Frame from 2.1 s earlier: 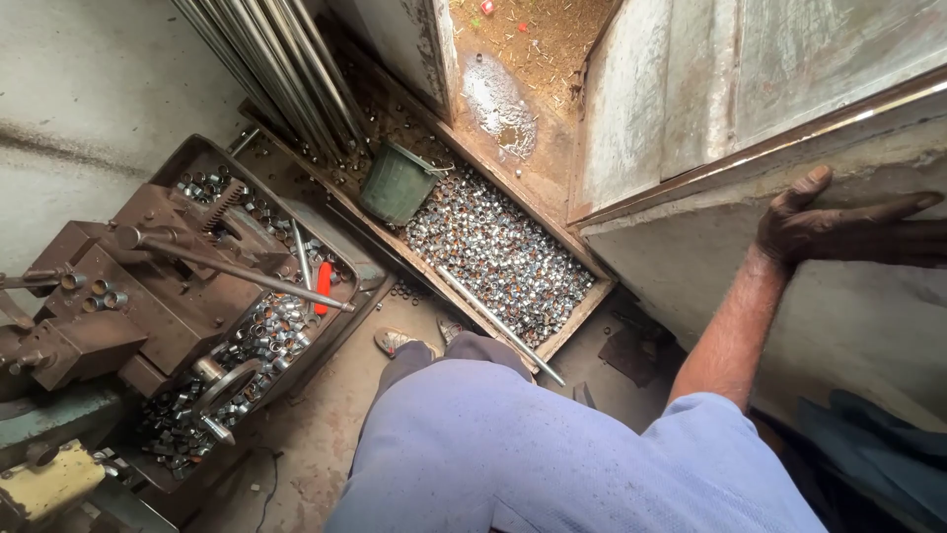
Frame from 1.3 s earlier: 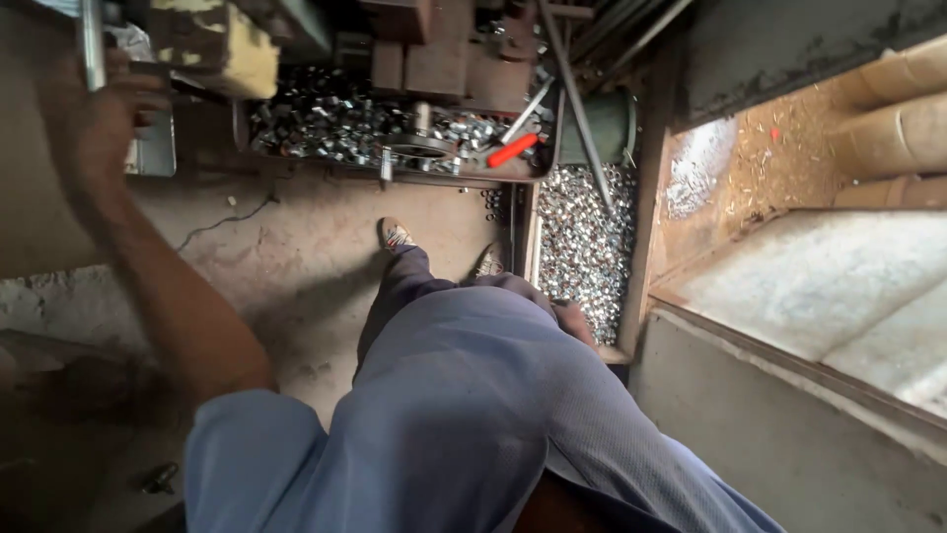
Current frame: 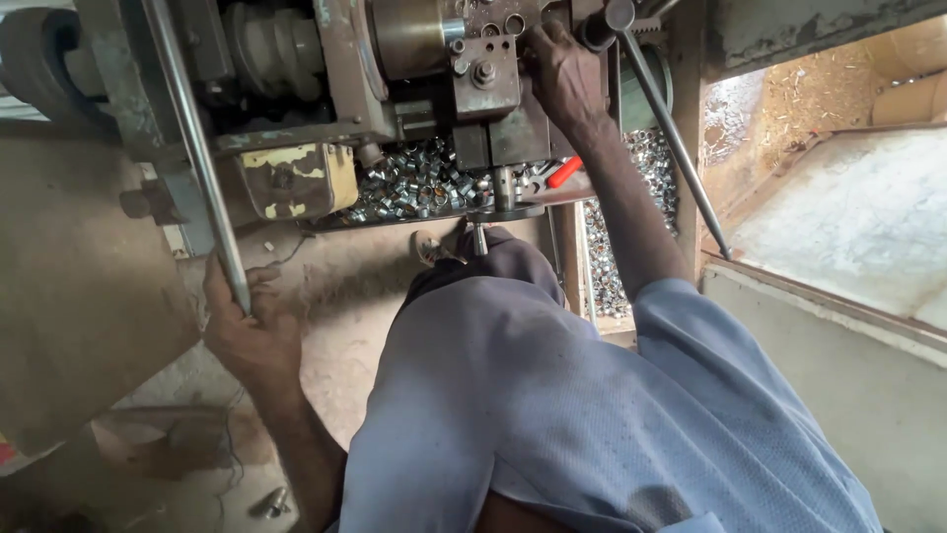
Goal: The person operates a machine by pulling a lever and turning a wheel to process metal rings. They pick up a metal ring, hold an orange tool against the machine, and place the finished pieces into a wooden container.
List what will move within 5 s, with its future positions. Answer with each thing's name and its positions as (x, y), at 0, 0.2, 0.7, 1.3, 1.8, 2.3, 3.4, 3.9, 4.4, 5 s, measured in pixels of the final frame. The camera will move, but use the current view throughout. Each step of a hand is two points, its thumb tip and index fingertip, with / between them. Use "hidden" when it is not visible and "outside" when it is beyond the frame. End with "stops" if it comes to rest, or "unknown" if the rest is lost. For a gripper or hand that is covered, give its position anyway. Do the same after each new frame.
long steel lever with knob end: (195, 155) (196, 161) (190, 161) (185, 168) (208, 212) (260, 240) stops
orange cylindrical tool: (564, 172) (564, 172) (564, 172) (564, 172) (564, 172) (564, 172) (567, 143) (559, 173) (583, 170) (565, 138)
small metal ring: hidden hidden (590, 128) (584, 139) (565, 175) (539, 212) (342, 290) (363, 278) (376, 267) (396, 250)
left hand: (255, 297)/(220, 246) (248, 308)/(220, 256) (250, 312)/(248, 288) (262, 330)/(248, 294) (285, 306)/(214, 296) (549, 242)/(523, 183) (380, 287)/(356, 283) (375, 280)/(362, 269) (425, 243)/(424, 232) (402, 263)/(392, 231)
right hand: (530, 61)/(530, 39) (523, 75)/(524, 55) (613, 121)/(588, 134) (614, 139)/(587, 152) (595, 172)/(566, 183) (558, 210)/(542, 181) (549, 158)/(560, 148) (546, 181)/(570, 178) (568, 194)/(587, 170) (570, 165)/(572, 144)

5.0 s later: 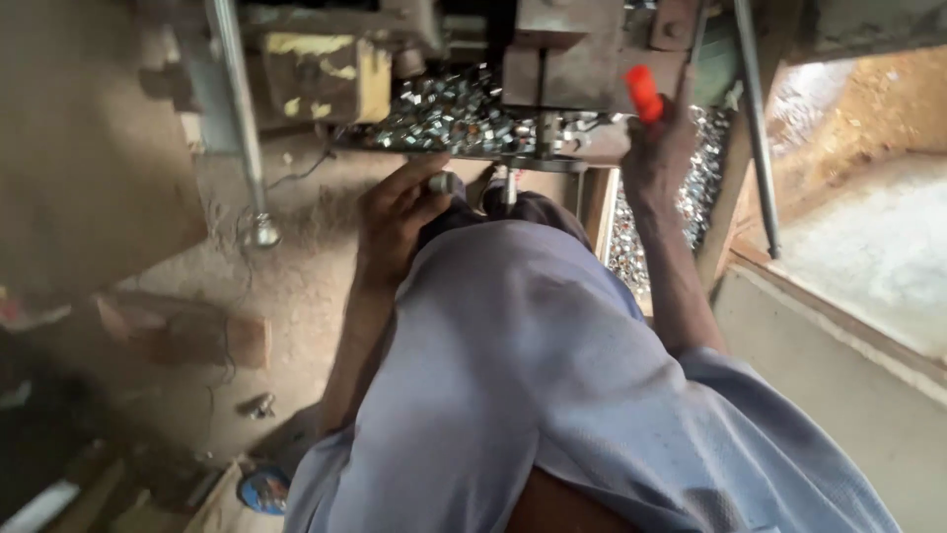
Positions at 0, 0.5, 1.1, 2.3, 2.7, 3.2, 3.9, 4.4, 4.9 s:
long steel lever with knob end: (240, 111) (240, 111) (240, 111) (240, 111) (240, 111) (240, 111) (240, 111) (301, 142) (321, 134)
orange cylindrical tool: (644, 93) (580, 205) (561, 209) (561, 248) (674, 217) (639, 195) (645, 169) stops
small metal ring: (441, 184) (499, 188) (507, 206) (544, 247) (464, 221) (452, 174) hidden hidden hidden
left hand: (445, 199)/(440, 161) (488, 206)/(490, 166) (500, 214)/(507, 183) (554, 269)/(553, 234) (477, 233)/(474, 210) (464, 167)/(465, 171) (215, 260)/(223, 237) (339, 191)/(305, 172) (356, 196)/(329, 179)
right hand: (642, 126)/(651, 101) (592, 235)/(608, 195) (566, 231)/(575, 209) (553, 267)/(565, 230) (651, 216)/(658, 229) (653, 175)/(634, 183) (689, 51)/(702, 16) outside (708, 52)/(712, 41)

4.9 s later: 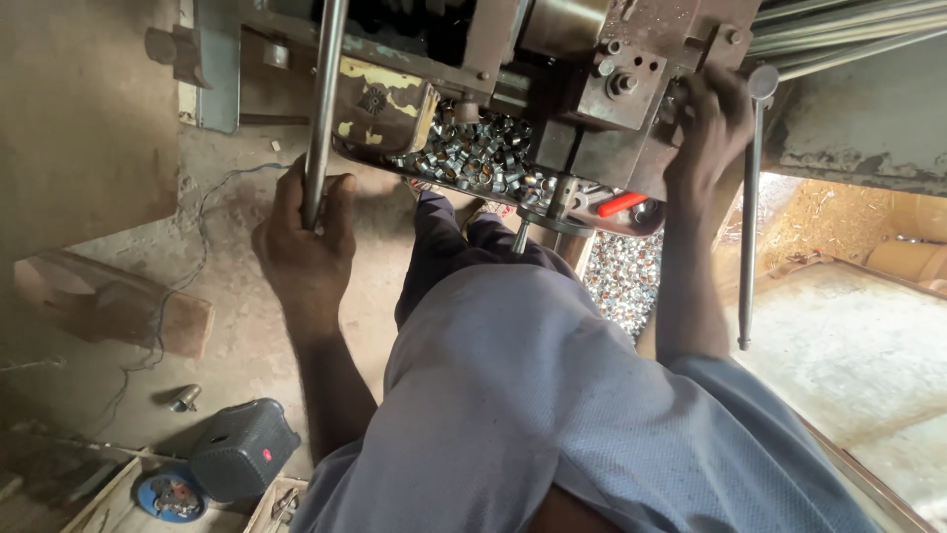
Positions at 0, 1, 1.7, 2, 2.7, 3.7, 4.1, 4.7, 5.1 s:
long steel lever with knob end: (324, 111) (201, 130) (187, 128) (199, 95) (229, 53) (163, 26) (167, 6) (156, 12) (151, 25)
metal handwheel: (555, 222) (555, 222) (542, 229) (535, 210) (548, 202) (553, 203) (562, 199) stops
left hand: (341, 180)/(313, 158) (84, 294)/(79, 251) (50, 298)/(82, 280) (122, 271)/(148, 254) (202, 259)/(179, 245) outside/(22, 242) outside/(36, 257) stops
right hand: (690, 81)/(694, 71) (561, 268)/(565, 270) (535, 247)/(532, 241) (480, 223)/(479, 222) (525, 202)/(529, 196) (520, 200)/(516, 192) (498, 214)/(500, 209) (524, 214)/(521, 211) (575, 220)/(570, 219)

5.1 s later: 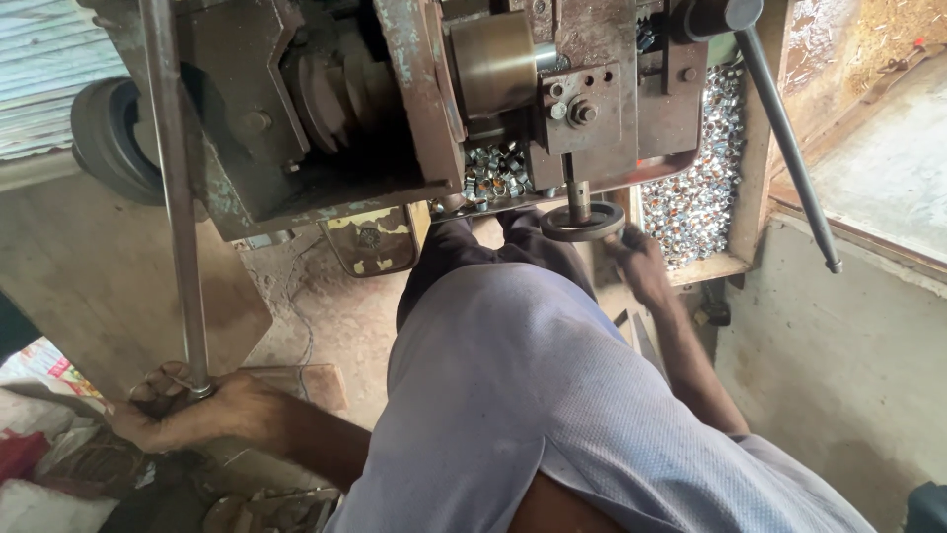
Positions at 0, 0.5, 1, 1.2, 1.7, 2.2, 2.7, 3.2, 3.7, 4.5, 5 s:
left hand: (112, 417)/(138, 393) (116, 415)/(149, 402) (113, 420)/(129, 390) (111, 418)/(121, 387) (102, 423)/(115, 387) (115, 417)/(134, 384) (109, 414)/(141, 407) (111, 401)/(108, 397) (100, 421)/(137, 395) (101, 416)/(124, 394) (109, 418)/(132, 394)
right hand: (605, 239)/(601, 236) (569, 246)/(561, 244) (643, 219)/(602, 242) (648, 214)/(608, 242) (650, 207)/(621, 244) (556, 224)/(554, 235) (555, 246)/(547, 236) (545, 242)/(543, 239) (555, 247)/(552, 241) (643, 207)/(612, 243) (583, 227)/(575, 230)

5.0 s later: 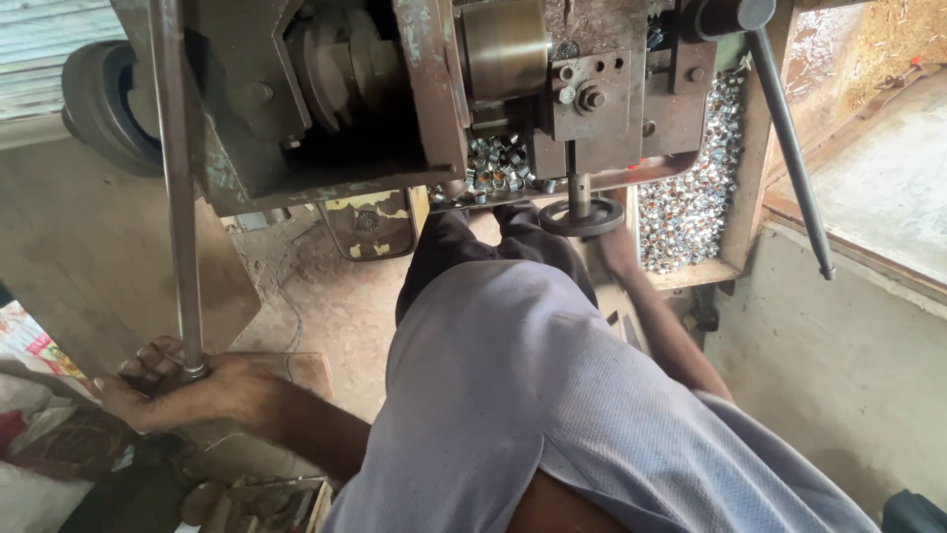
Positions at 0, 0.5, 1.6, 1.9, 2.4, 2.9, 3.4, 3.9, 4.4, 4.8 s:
left hand: (102, 393)/(125, 371) (120, 397)/(145, 380) (92, 389)/(120, 367) (97, 385)/(131, 371) (100, 389)/(122, 364) (120, 390)/(138, 370) (90, 390)/(129, 378) (97, 392)/(123, 373) stops
right hand: (584, 224)/(576, 227) (565, 222)/(550, 218) (649, 203)/(617, 237) (650, 200)/(615, 235) (565, 214)/(561, 209) (565, 215)/(550, 208) (581, 221)/(576, 214) (636, 202)/(599, 227) (649, 202)/(613, 236) (546, 223)/(541, 221)

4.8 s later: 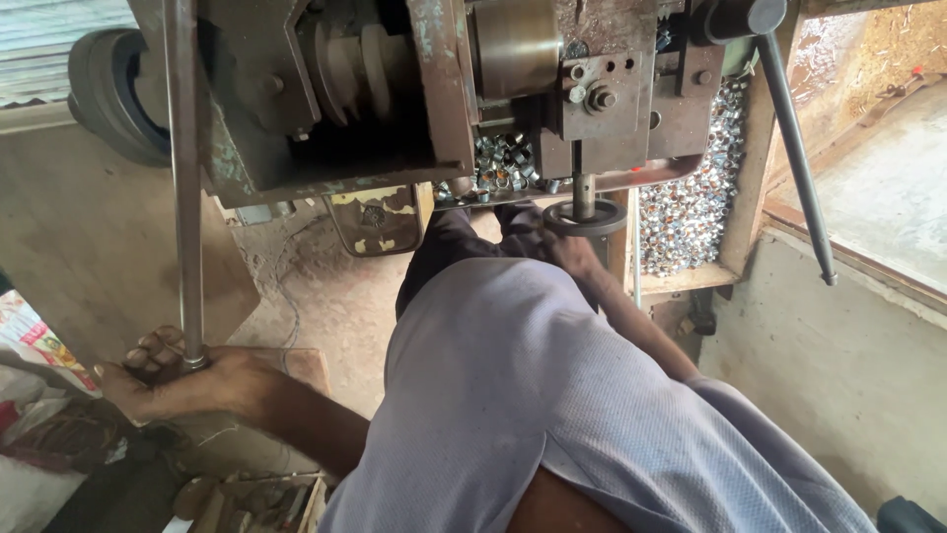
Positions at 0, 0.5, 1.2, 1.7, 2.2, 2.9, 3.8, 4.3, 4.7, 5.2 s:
long steel lever with knob end: (186, 184) (197, 184) (188, 183) (185, 188) (190, 190) (201, 200) (194, 188) (208, 186) (208, 193) (198, 186)
left hand: (104, 380)/(133, 365) (123, 384)/(130, 360) (100, 385)/(107, 356) (103, 388)/(114, 361) (103, 384)/(124, 362) (149, 381)/(126, 371) (107, 390)/(122, 363) (132, 390)/(125, 356) (128, 385)/(145, 368) (127, 388)/(142, 368)
right hand: (552, 223)/(547, 221) (558, 229)/(553, 222) (558, 228)/(554, 223) (657, 206)/(620, 241) (614, 219)/(592, 235) (569, 228)/(555, 212) (619, 219)/(599, 239) (674, 213)/(635, 243) (563, 229)/(558, 237) (564, 239)/(555, 232)

